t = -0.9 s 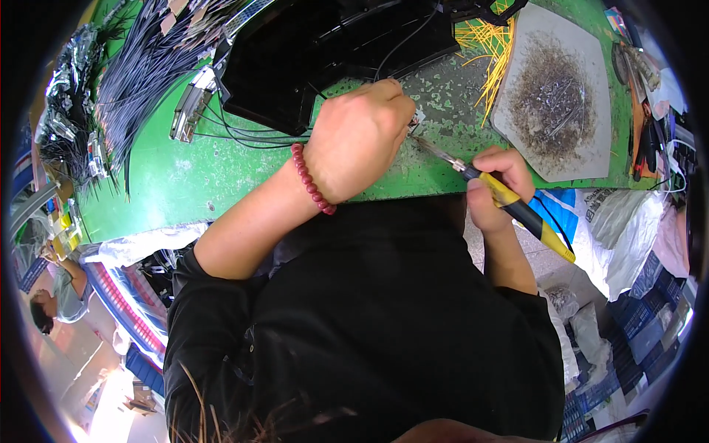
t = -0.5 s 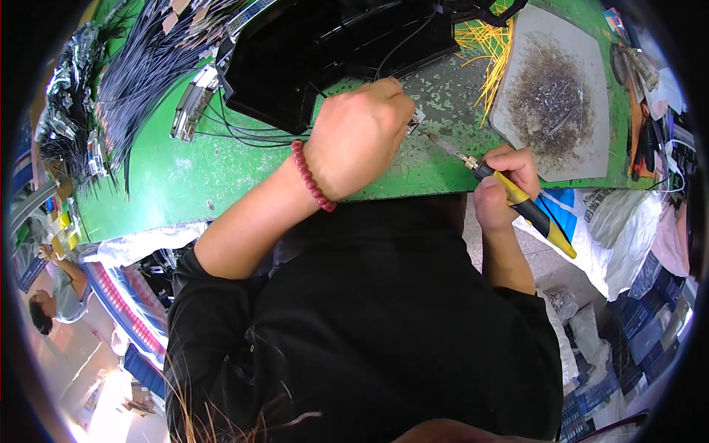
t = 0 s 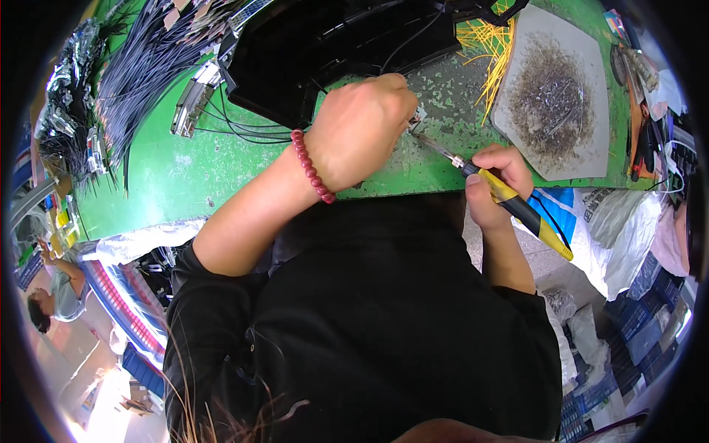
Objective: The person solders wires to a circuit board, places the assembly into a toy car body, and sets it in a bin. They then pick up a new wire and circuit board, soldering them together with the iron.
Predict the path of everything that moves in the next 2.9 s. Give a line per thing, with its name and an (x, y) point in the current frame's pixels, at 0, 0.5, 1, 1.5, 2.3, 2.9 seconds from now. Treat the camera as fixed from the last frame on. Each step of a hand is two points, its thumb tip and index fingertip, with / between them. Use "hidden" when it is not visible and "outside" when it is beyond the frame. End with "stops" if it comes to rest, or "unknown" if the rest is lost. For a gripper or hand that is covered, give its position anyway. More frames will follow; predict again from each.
yellow and black soldering iron: (496, 190) (496, 190) (495, 188) (503, 174) (476, 133) (575, 139)
black toy car body: (330, 47) (330, 47) (330, 47) (330, 47) (330, 47) (361, 19)
left hand: (399, 119)/(399, 114) (398, 119)/(399, 114) (397, 119)/(398, 115) (399, 118)/(399, 114) (349, 110)/(377, 61) outside
right hand: (466, 175)/(478, 161) (465, 175)/(478, 161) (465, 174)/(477, 161) (484, 169)/(495, 132) (395, 119)/(432, 102) (543, 88)/(588, 86)

